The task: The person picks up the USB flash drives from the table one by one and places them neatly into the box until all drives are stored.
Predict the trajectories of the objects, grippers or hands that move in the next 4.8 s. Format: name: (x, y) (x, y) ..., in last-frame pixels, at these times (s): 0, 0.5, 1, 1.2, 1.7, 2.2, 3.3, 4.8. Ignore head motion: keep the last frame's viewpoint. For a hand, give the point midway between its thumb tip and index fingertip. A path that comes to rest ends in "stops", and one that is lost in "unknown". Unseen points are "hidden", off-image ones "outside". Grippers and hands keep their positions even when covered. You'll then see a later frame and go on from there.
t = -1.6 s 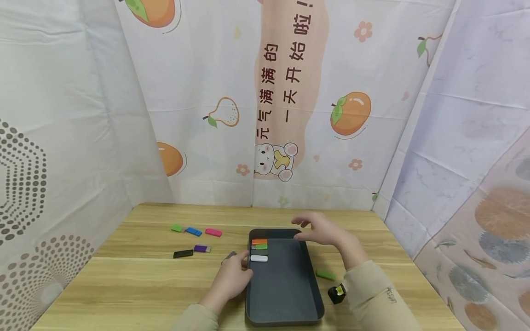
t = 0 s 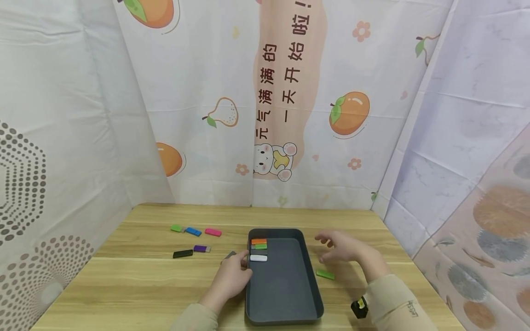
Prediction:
green USB flash drive: (325, 275) (325, 275) (325, 275) (324, 274) (323, 268) (323, 268) (321, 260) (310, 235)
right hand: (317, 253) (321, 263) (322, 272) (323, 273) (325, 274) (327, 273) (327, 266) (312, 240)

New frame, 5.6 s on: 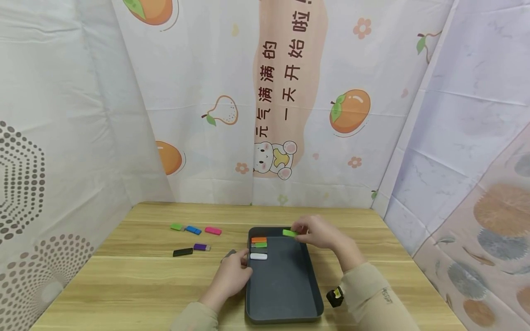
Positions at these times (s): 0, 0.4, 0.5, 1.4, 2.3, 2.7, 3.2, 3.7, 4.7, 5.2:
green USB flash drive: (291, 234) (283, 236) (282, 236) (270, 242) (260, 253) (258, 257) (257, 261) stops
left hand: (246, 262) (246, 262) (246, 262) (247, 262) (247, 262) (247, 262) (247, 262) (247, 262) (247, 258) (241, 246)
right hand: (292, 238) (285, 241) (284, 241) (272, 247) (262, 258) (260, 262) (258, 265) (258, 266) (259, 252) (269, 241)

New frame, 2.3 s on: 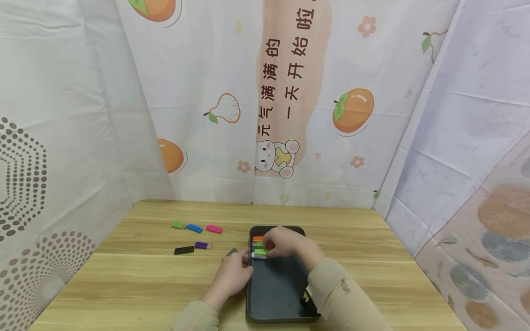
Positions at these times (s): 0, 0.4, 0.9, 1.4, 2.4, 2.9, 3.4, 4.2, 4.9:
left hand: (248, 261) (249, 261) (248, 261) (248, 261) (249, 257) (243, 245) (239, 229) (239, 229) (243, 237)
right hand: (263, 257) (262, 261) (259, 265) (260, 265) (260, 252) (271, 241) (279, 231) (295, 231) (306, 244)

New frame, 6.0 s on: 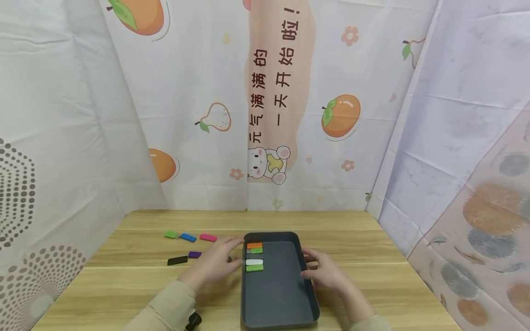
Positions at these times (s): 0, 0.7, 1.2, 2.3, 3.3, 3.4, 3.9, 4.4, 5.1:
black USB flash drive: (177, 260) (177, 260) (177, 260) (177, 260) (182, 259) (183, 259) (182, 260) (182, 259) (184, 250)
left hand: (241, 254) (236, 242) (214, 233) (185, 248) (173, 266) (172, 267) (170, 266) (170, 266) (173, 259)

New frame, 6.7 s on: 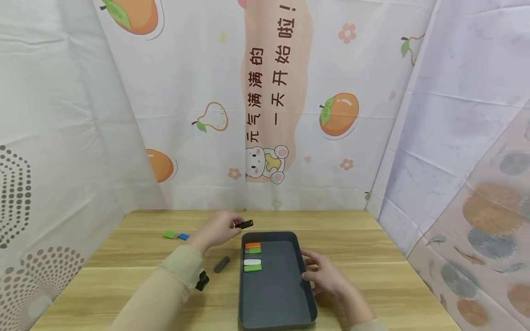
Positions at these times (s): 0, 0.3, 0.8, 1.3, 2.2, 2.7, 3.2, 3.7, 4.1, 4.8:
black USB flash drive: (244, 224) (250, 224) (258, 224) (265, 227) (270, 235) (272, 239) (272, 244) stops
left hand: (240, 230) (247, 229) (255, 230) (259, 233) (266, 240) (265, 242) (263, 246) (262, 244) (262, 244) (263, 237)

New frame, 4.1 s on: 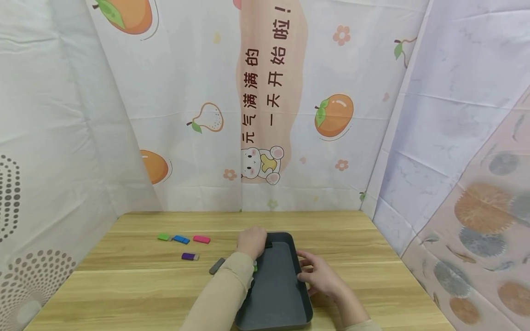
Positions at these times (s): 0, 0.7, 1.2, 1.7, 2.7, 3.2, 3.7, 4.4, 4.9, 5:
left hand: (258, 245) (259, 238) (255, 221) (233, 209) (177, 214) (166, 231) (162, 246) (162, 252) stops

